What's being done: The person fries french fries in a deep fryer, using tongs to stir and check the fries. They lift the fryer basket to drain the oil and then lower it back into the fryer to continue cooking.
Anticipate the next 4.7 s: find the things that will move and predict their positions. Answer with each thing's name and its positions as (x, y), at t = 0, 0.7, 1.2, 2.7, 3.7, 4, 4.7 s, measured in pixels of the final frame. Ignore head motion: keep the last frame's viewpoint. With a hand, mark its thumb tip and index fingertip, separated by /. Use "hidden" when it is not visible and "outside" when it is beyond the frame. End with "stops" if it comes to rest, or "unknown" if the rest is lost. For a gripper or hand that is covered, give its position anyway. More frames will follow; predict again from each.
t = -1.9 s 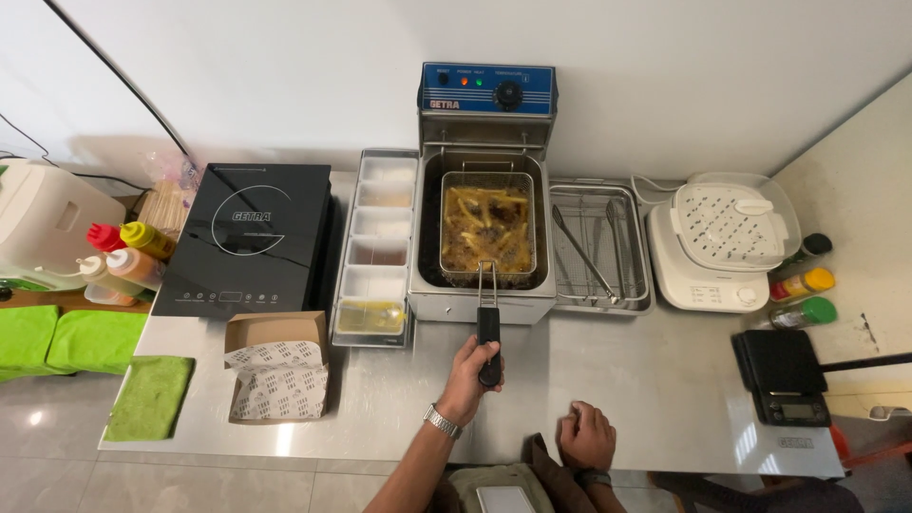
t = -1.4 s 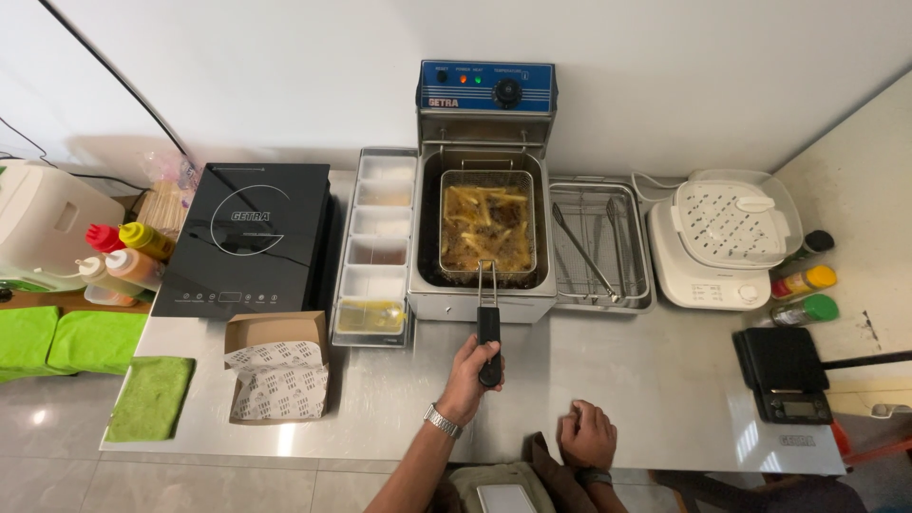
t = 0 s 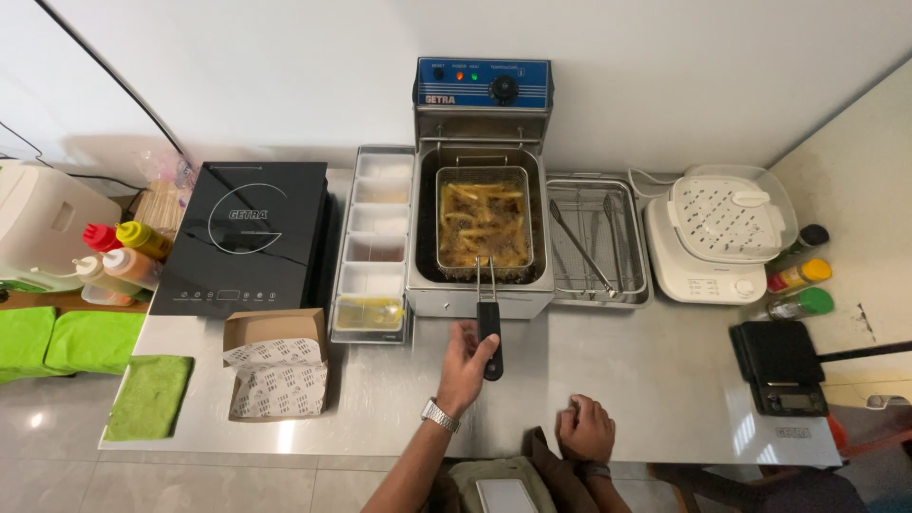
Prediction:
left hand: (494, 337)/(481, 332) (504, 342)/(518, 334) (487, 327)/(489, 331) (493, 327)/(492, 328) (494, 312)/(493, 315) (493, 318)/(495, 315) (486, 323)/(490, 322)
right hand: (571, 411)/(574, 398) (573, 408)/(574, 396) (573, 412)/(573, 400) (572, 410)/(572, 399) (573, 411)/(572, 399) (574, 411)/(572, 400) (600, 267)/(619, 256)

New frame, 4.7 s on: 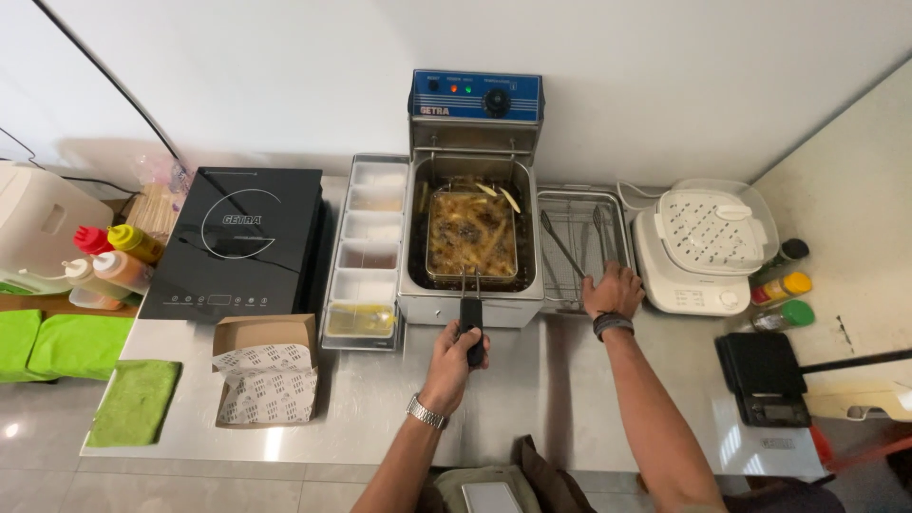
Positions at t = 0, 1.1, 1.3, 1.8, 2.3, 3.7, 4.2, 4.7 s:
metal tongs: (584, 252) (570, 208) (523, 216) (506, 222) (503, 199) (512, 201) stops
left hand: (477, 331)/(482, 329) (484, 319)/(488, 319) (484, 321)/(489, 321) (485, 320)/(489, 320) (485, 321)/(489, 322) (482, 324)/(488, 322) (481, 328)/(481, 327) (475, 342)/(469, 345)
right hand: (591, 278)/(608, 267) (580, 243)/(601, 231) (537, 233)/(563, 244) (526, 236)/(553, 250) (520, 216)/(549, 221) (540, 218)/(558, 230) (543, 223)/(568, 227) (544, 228)/(553, 213)

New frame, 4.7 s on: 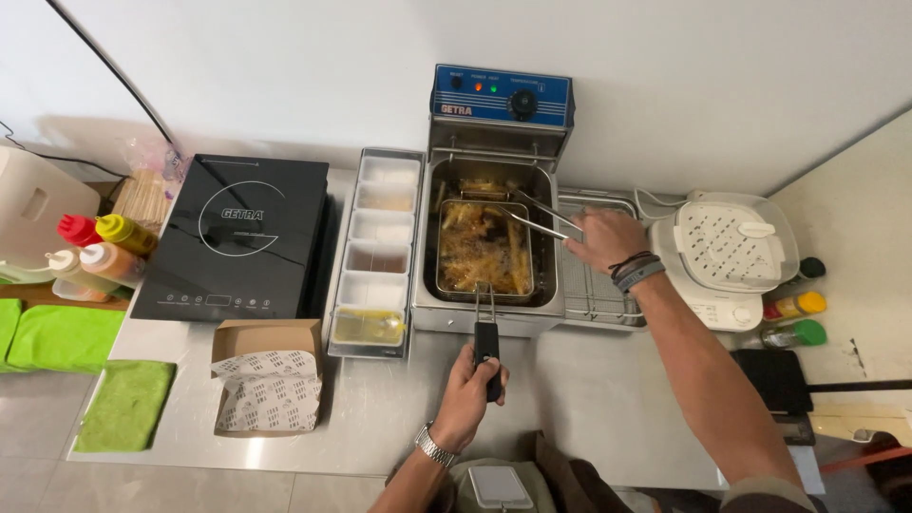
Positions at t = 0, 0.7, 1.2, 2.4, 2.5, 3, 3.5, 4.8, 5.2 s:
metal tongs: (543, 217) (523, 181) (530, 171) (568, 172) (561, 176) (519, 185) (536, 175) (538, 187) (535, 188)
left hand: (494, 362)/(488, 364) (489, 360)/(486, 364) (490, 364)/(488, 370) (480, 385)/(484, 384) (480, 386)/(485, 383) (478, 380)/(483, 378) (482, 377)/(482, 380) (491, 370)/(491, 374) (489, 371)/(487, 376)
right hand: (566, 240)/(575, 225) (548, 189)/(563, 178) (556, 170)/(572, 164) (597, 175)/(603, 156) (585, 180)/(586, 156) (540, 190)/(542, 174) (556, 177)/(577, 172) (568, 189)/(578, 190) (568, 186)/(575, 191)

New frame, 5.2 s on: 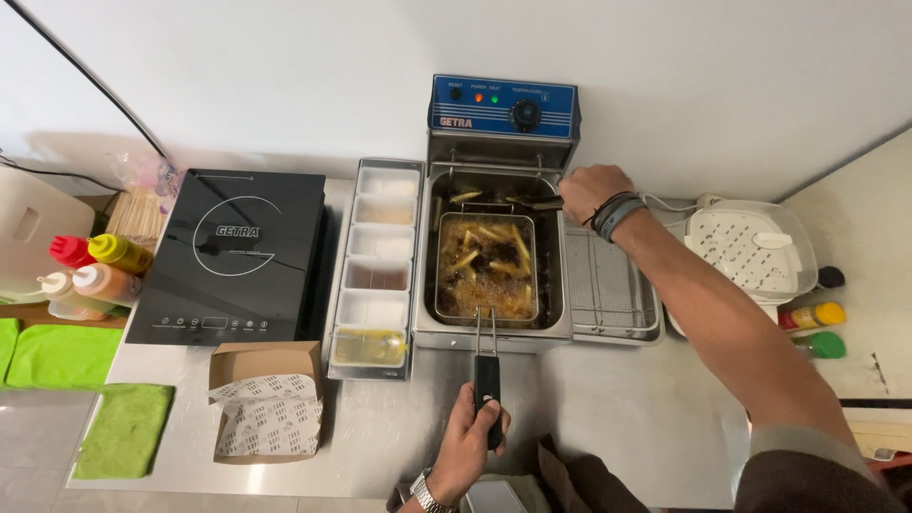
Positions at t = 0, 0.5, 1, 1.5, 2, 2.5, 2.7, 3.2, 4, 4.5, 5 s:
metal tongs: (539, 202) (537, 234) (532, 186) (513, 192) (519, 189) (505, 191) (481, 191) (490, 187) (458, 190) (454, 200) (469, 206)
left hand: (494, 400)/(492, 405) (496, 395)/(497, 402) (495, 399)/(497, 403) (500, 403)/(497, 408) (498, 398)/(497, 403) (503, 398)/(504, 402) stops
right hand: (573, 200)/(581, 205) (567, 236)/(596, 234) (570, 186)/(572, 194) (551, 179)/(549, 193) (573, 170)/(577, 191) (544, 181)/(548, 189) (518, 180)/(526, 195) (539, 173)/(541, 191) (490, 182)/(504, 200) (473, 205)/(490, 196) (496, 192)/(516, 204)

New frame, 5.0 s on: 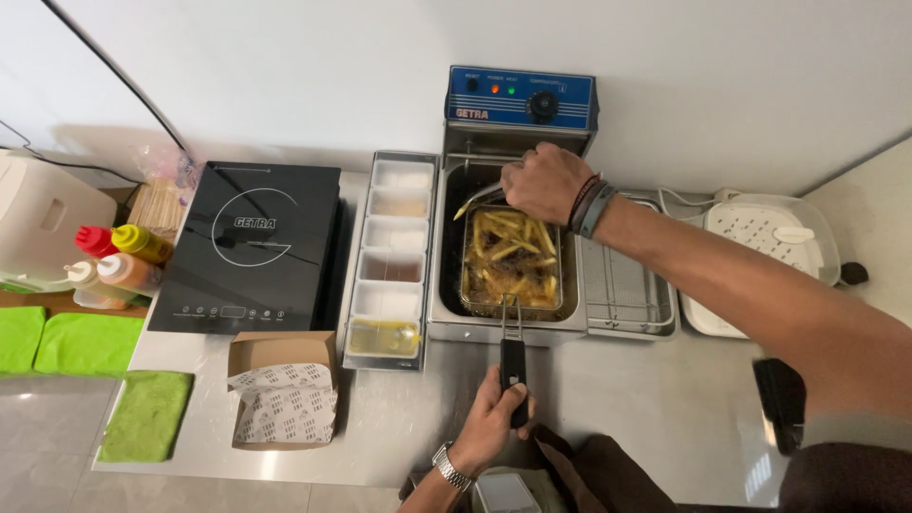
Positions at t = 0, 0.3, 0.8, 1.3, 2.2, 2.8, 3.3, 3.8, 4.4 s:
wire fryer basket with black handle: (512, 271) (513, 271) (512, 260) (513, 250) (514, 240) stops
metal tongs: (486, 194) (530, 231) (575, 232) (582, 266) (560, 225) (527, 220) (527, 219) (521, 222) (511, 225)
batch of french fries: (512, 256) (512, 260) (511, 251) (513, 244) (513, 237) stops
left hand: (522, 383)/(515, 388) (518, 391)/(513, 396) (516, 384)/(516, 384) (511, 381)/(511, 381) (523, 354)/(518, 358) (510, 359)/(514, 353) (488, 360)/(505, 366) (471, 408)/(465, 396) (470, 412)/(463, 397)
right hand: (513, 180)/(533, 192) (554, 222)/(582, 228) (608, 259)/(611, 222) (612, 308)/(619, 279) (585, 257)/(597, 230) (552, 228)/(579, 229) (556, 228)/(579, 221) (543, 226)/(573, 221) (534, 234)/(565, 220)

